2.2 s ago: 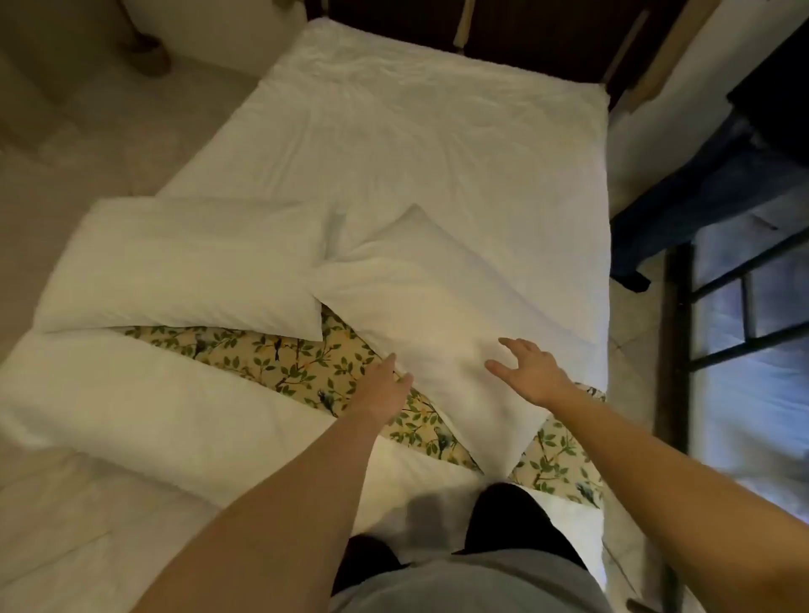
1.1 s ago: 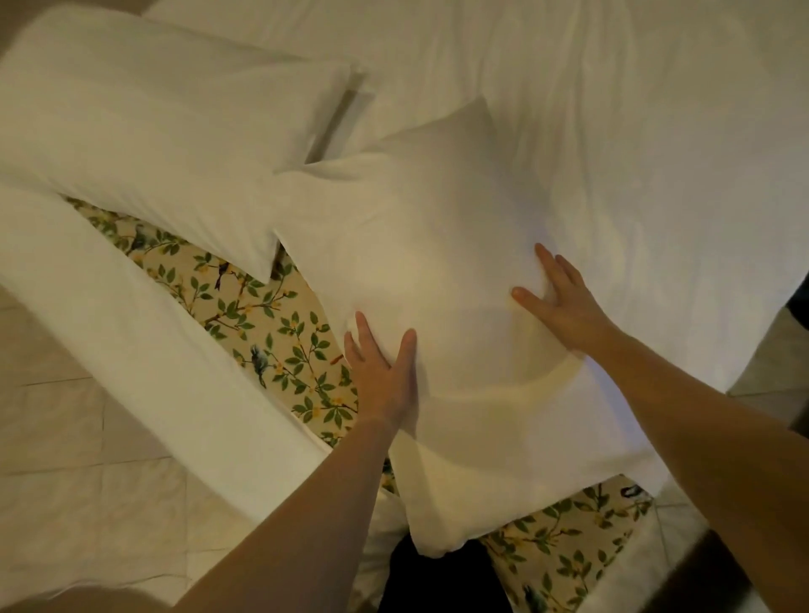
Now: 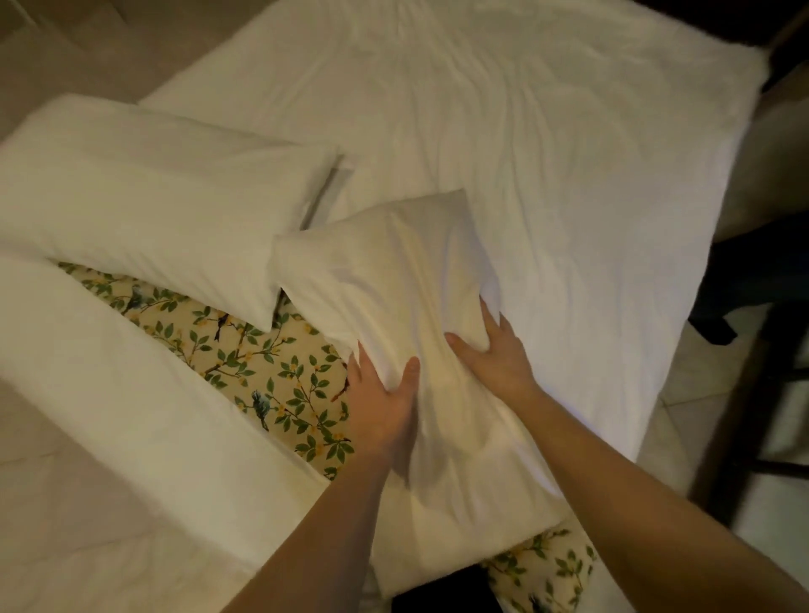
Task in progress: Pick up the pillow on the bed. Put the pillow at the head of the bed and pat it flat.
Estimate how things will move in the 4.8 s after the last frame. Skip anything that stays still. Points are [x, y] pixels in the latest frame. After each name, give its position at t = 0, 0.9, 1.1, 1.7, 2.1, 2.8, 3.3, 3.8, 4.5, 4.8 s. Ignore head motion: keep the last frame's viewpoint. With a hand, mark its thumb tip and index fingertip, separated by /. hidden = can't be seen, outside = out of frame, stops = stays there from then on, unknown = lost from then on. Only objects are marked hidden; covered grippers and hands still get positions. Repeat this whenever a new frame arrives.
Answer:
white pillow: [427, 386] [263, 532] [230, 564] outside outside outside outside outside outside outside
left hand: [415, 358]/[360, 338] [170, 515]/[113, 375] [92, 579]/outside outside outside outside outside outside outside outside
right hand: [448, 332]/[479, 294] [262, 469]/[378, 408] [220, 503]/[351, 421] outside/[137, 472] outside outside outside outside outside outside

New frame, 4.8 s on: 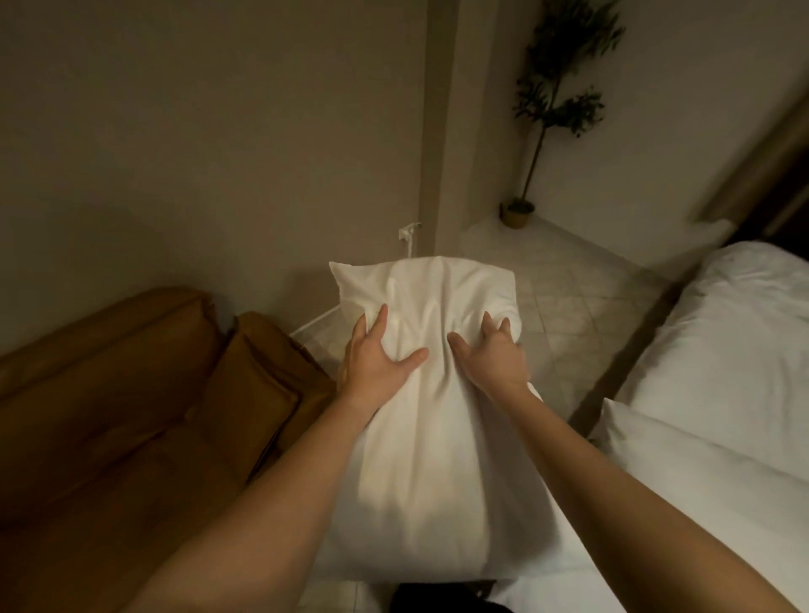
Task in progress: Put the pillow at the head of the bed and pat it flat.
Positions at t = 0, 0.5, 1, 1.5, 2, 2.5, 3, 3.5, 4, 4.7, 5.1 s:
white pillow: [436, 407] [502, 293] [555, 242] [595, 198] [663, 183] [733, 182] [778, 176] outside outside outside outside
left hand: [431, 348]/[383, 304] [508, 241]/[474, 210] [568, 200]/[548, 175] [614, 164]/[606, 147] [691, 149]/[686, 134] [766, 152]/[769, 137] outside outside outside outside outside
right hand: [451, 334]/[488, 314] [525, 239]/[558, 233] [585, 201]/[618, 203] [633, 167]/[666, 175] [709, 154]/[740, 166] [787, 156]/outside outside outside outside outside outside

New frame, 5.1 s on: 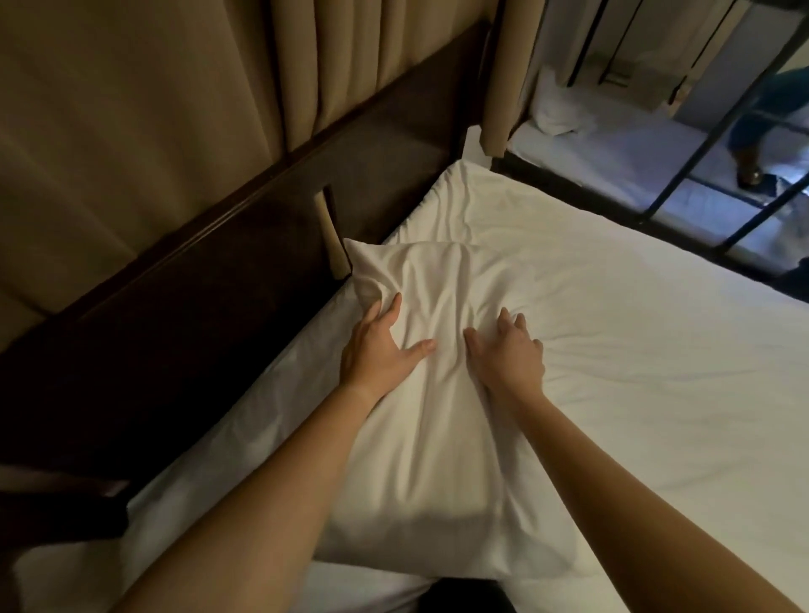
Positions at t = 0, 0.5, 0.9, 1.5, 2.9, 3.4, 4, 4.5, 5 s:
white pillow: [442, 394] [511, 344] [480, 291] [445, 254] [490, 242] [452, 238] [454, 246] [452, 256] [452, 256]
left hand: [438, 339]/[396, 294] [531, 273]/[477, 231] [496, 218]/[465, 181] [453, 179]/[443, 153] [507, 175]/[488, 151] [455, 186]/[453, 161] [458, 183]/[458, 167] [441, 200]/[440, 185] [476, 176]/[478, 162]
right hand: [470, 327]/[506, 310] [560, 265]/[591, 256] [528, 218]/[563, 217] [480, 181]/[516, 189] [534, 177]/[555, 179] [484, 187]/[510, 191] [484, 186]/[500, 185] [497, 206]/[516, 204] [484, 175]/[499, 170]

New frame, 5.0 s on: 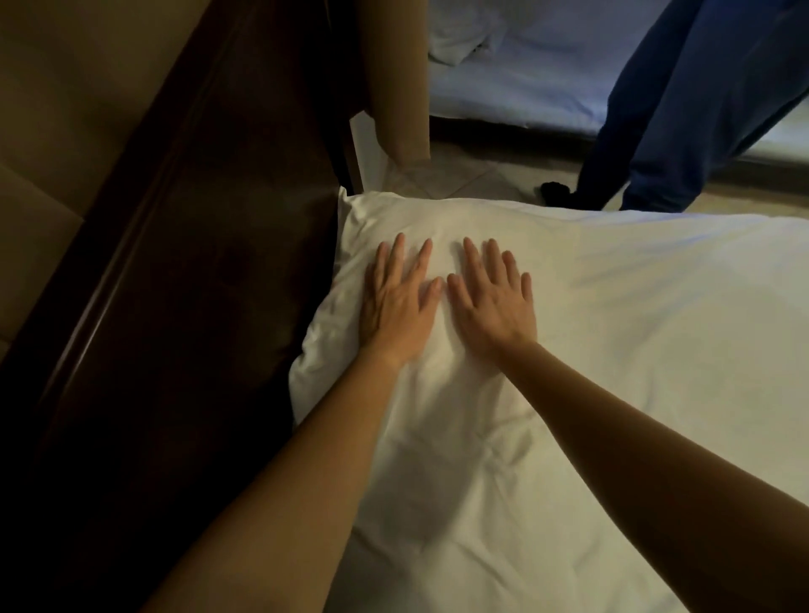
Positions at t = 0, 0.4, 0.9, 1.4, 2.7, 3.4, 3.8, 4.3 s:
left hand: [435, 277]/[422, 238] [414, 290]/[403, 255] [406, 298]/[392, 264] [407, 348]/[394, 305] [398, 507]/[389, 454] [392, 505]/[376, 451] [393, 513]/[383, 463] [351, 527]/[335, 473]
right hand: [453, 275]/[471, 238] [461, 283]/[483, 248] [504, 289]/[530, 265] [449, 354]/[472, 311] [455, 507]/[487, 452] [456, 530]/[497, 467] [449, 535]/[481, 476] [493, 547]/[514, 485]

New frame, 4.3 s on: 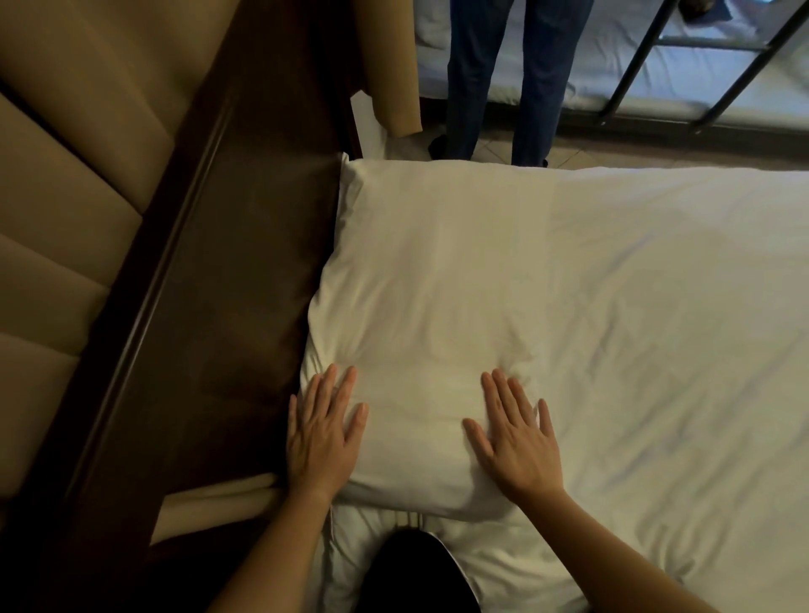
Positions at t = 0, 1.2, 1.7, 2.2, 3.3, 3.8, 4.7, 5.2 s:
left hand: [360, 408]/[346, 371] [395, 278]/[386, 251] [445, 276]/[435, 246] [597, 382]/[557, 331] [447, 515]/[420, 446] [450, 513]/[440, 442] outside outside
right hand: [472, 419]/[489, 375] [472, 264]/[494, 242] [537, 288]/[566, 256] [722, 397]/[726, 329] [513, 493]/[532, 408] [519, 532]/[564, 449] outside outside

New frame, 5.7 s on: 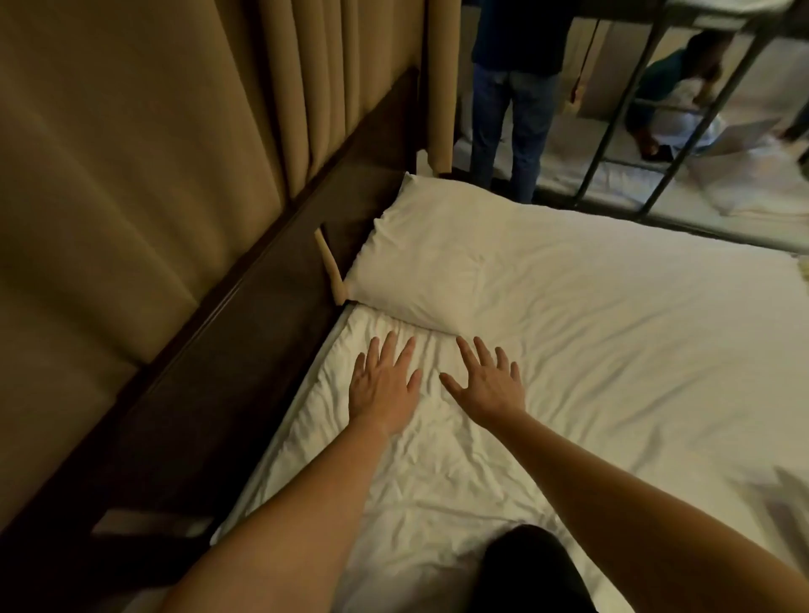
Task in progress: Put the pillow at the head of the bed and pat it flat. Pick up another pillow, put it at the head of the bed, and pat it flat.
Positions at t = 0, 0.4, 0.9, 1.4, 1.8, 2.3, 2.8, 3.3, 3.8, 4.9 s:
left hand: [417, 366]/[409, 335] [394, 405]/[390, 366] [434, 470]/[429, 421] [605, 607]/[586, 533] outside outside outside outside outside outside
right hand: [442, 372]/[463, 336] [433, 405]/[468, 364] [483, 482]/[518, 434] outside/[709, 568] outside outside outside outside outside outside

